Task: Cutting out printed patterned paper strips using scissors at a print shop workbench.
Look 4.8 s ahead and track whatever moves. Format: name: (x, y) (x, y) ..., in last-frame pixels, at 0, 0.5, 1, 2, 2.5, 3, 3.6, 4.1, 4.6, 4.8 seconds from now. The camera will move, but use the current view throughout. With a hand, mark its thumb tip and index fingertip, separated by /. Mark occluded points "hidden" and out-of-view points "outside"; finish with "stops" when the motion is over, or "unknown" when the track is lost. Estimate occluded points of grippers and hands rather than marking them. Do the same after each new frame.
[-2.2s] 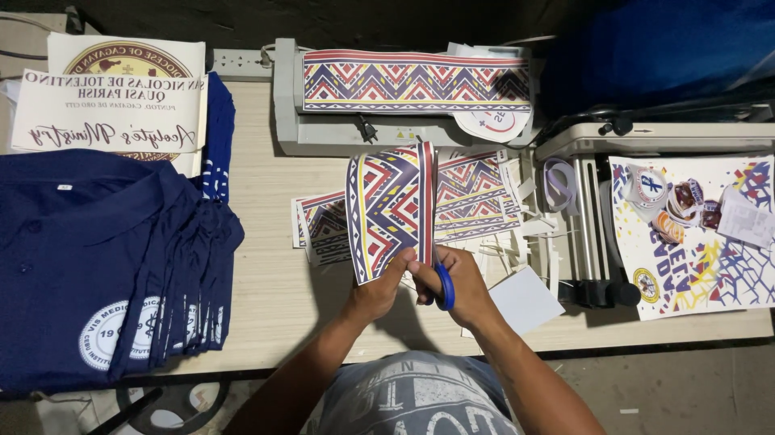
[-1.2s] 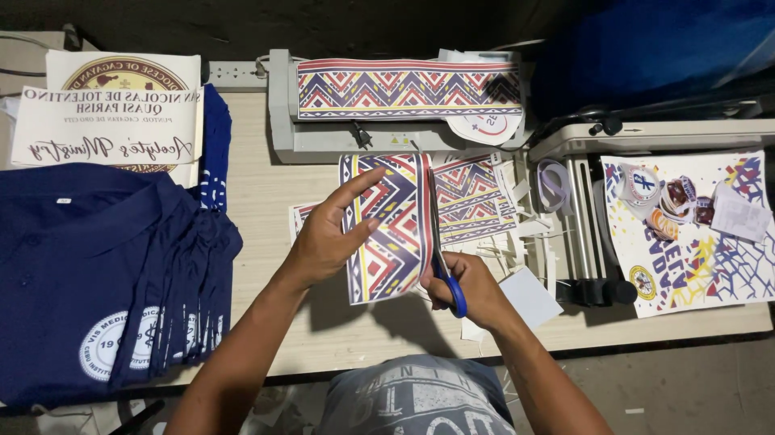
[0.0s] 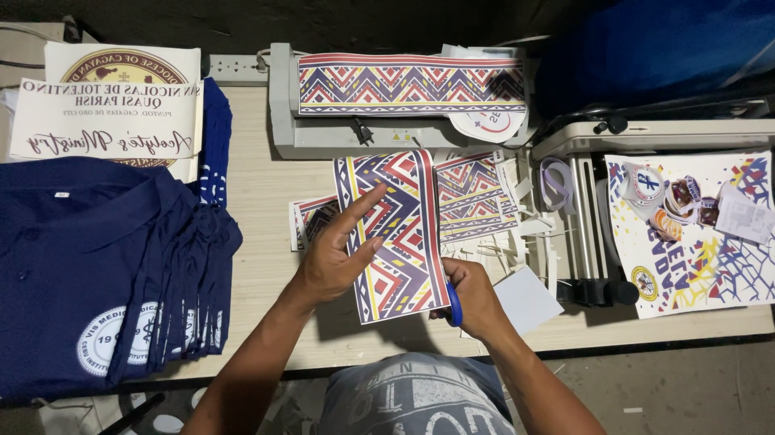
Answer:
blue-handled scissors: (452, 296) (453, 293) (439, 263) (454, 299) (453, 299) (456, 293) (457, 287) (456, 288) (460, 299) (460, 301)
zigzag-patterned paper strip: (392, 224) (401, 230) (390, 227) (398, 235) (399, 234) (405, 240) (409, 246) (410, 238) (408, 214) (405, 209)
left hand: (381, 242)/(382, 189) (386, 257)/(391, 206) (359, 209)/(370, 185) (379, 251)/(391, 192) (380, 253)/(391, 196) (387, 266)/(399, 211) (390, 276)/(403, 221) (365, 216)/(369, 171) (387, 225)/(397, 168) (385, 234)/(396, 179)
right hand: (424, 280)/(415, 273) (422, 278)/(414, 268) (420, 277)/(418, 282) (420, 287)/(413, 273) (424, 281)/(414, 269) (420, 281)/(418, 262) (423, 272)/(420, 255) (425, 269)/(419, 260) (424, 285)/(420, 268) (424, 288)/(419, 270)

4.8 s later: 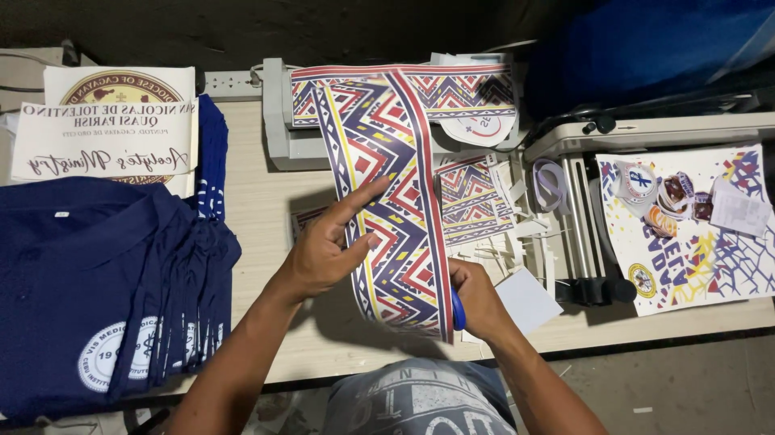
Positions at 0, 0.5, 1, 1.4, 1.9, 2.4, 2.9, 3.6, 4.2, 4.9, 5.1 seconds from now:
left hand: (377, 241)/(385, 186) (372, 245)/(379, 189) (372, 243)/(376, 185) (377, 254)/(388, 199) (377, 253)/(386, 199) (385, 262)/(397, 209) (372, 220)/(380, 181) (379, 240)/(391, 190) (380, 247)/(394, 196) (382, 253)/(395, 203) (383, 259)/(398, 210)
right hand: (420, 293)/(415, 275) (418, 294)/(413, 273) (418, 294)/(411, 273) (418, 293)/(413, 268) (418, 291)/(414, 271) (420, 281)/(416, 259) (417, 289)/(416, 264) (416, 297)/(413, 270) (417, 290)/(414, 263) stops

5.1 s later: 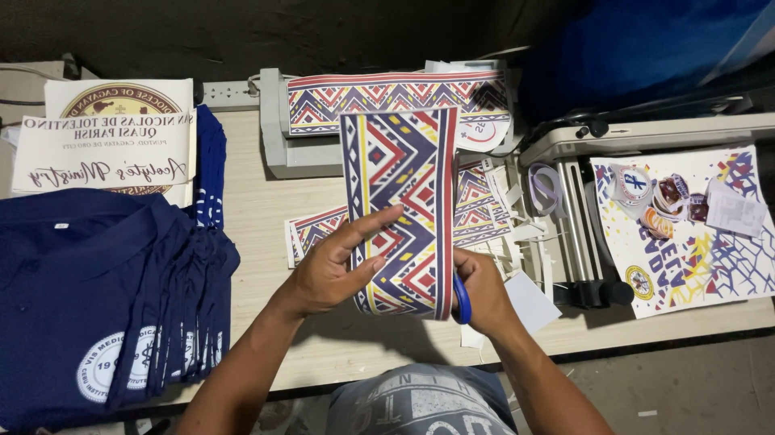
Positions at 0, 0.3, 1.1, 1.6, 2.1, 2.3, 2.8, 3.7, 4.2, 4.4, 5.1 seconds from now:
blue-handled scissors: (461, 294) (463, 292) (465, 284) (465, 280) (458, 246) (463, 248) (503, 209) (512, 124) (504, 87) (468, 125) (568, 106)
zigzag-patterned paper strip: (403, 230) (405, 231) (411, 237) (411, 236) (327, 192) (299, 185) (340, 188) (356, 142) (369, 149) (387, 175) (413, 153)
left hand: (382, 262)/(397, 213) (386, 268)/(400, 220) (389, 276)/(405, 229) (389, 277)/(405, 232) (325, 208)/(298, 158) (284, 189)/(242, 146) (282, 207)/(258, 174) (296, 169)/(283, 147) (346, 181)/(343, 108) (361, 191)/(362, 103) (296, 188)/(294, 175)
right hand: (423, 290)/(419, 263) (422, 284)/(420, 259) (428, 265)/(422, 244) (426, 264)/(423, 240) (433, 288)/(432, 274) (437, 283)/(437, 269) (472, 233)/(477, 228) (492, 149)/(498, 151) (462, 147)/(466, 102) (444, 176)/(443, 139) (540, 123)/(543, 127)

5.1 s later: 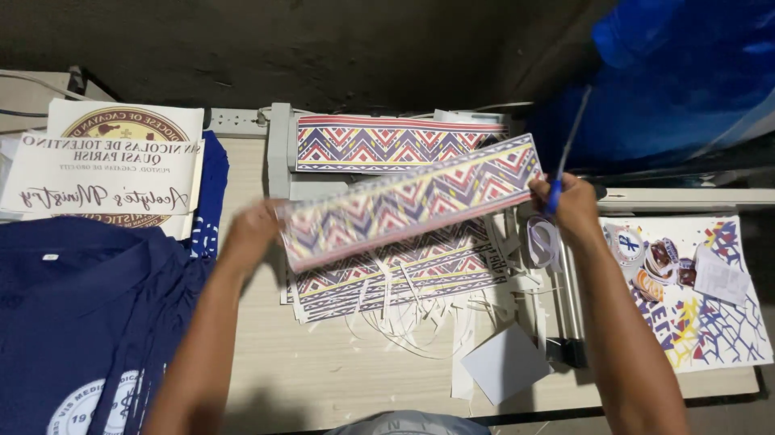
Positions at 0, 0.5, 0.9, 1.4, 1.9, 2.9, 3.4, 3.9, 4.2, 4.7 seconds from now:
blue-handled scissors: (561, 169) (528, 159) (520, 201) (422, 308) (418, 329) (463, 316) (449, 287) (463, 294) (499, 295) (458, 296)
zigzag-patterned paper strip: (412, 202) (400, 155) stops
zigzag-patterned paper strip: (397, 259) (397, 259) (397, 259) (397, 259) (397, 259) (352, 264) (312, 319) (305, 258) (337, 257) (339, 291)
left hand: (289, 224)/(288, 210) (298, 135)/(287, 119) (322, 236)/(319, 220) (297, 289)/(275, 270) (311, 293)/(286, 274) (285, 295)/(291, 282) (216, 310)/(182, 279) (178, 267)/(144, 244) (193, 263)/(191, 238) (395, 318)/(398, 299)
right hand: (533, 182)/(536, 186) (506, 166)/(510, 172) (490, 219)/(514, 207) (410, 333)/(422, 323) (406, 358)/(421, 344) (444, 325)/(447, 314) (439, 290)/(425, 288) (442, 305)/(433, 305) (475, 306)/(473, 304) (430, 316)/(430, 313)

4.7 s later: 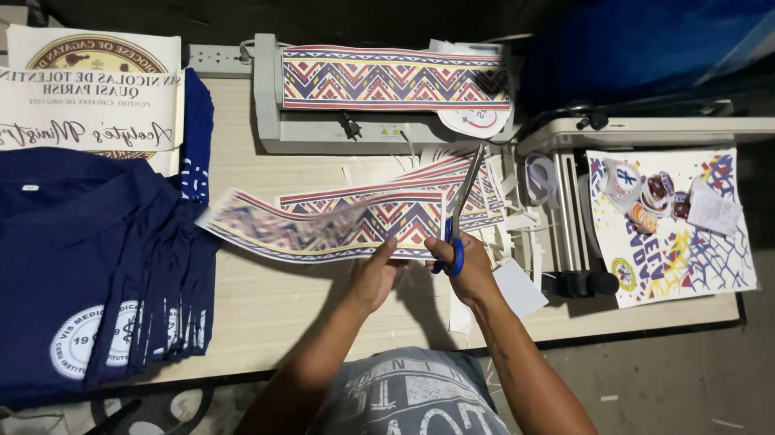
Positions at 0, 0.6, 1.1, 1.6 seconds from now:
blue-handled scissors: (457, 220) (436, 229) (407, 255) (411, 254)
zigzag-patterned paper strip: (337, 225) (353, 194) (341, 185) (348, 190)
left hand: (395, 244)/(396, 228) (389, 211)/(388, 203) (383, 198)/(382, 195) (393, 205)/(393, 200)
right hand: (429, 240)/(429, 239) (415, 252)/(413, 245) (387, 291)/(391, 286) (389, 286)/(393, 285)

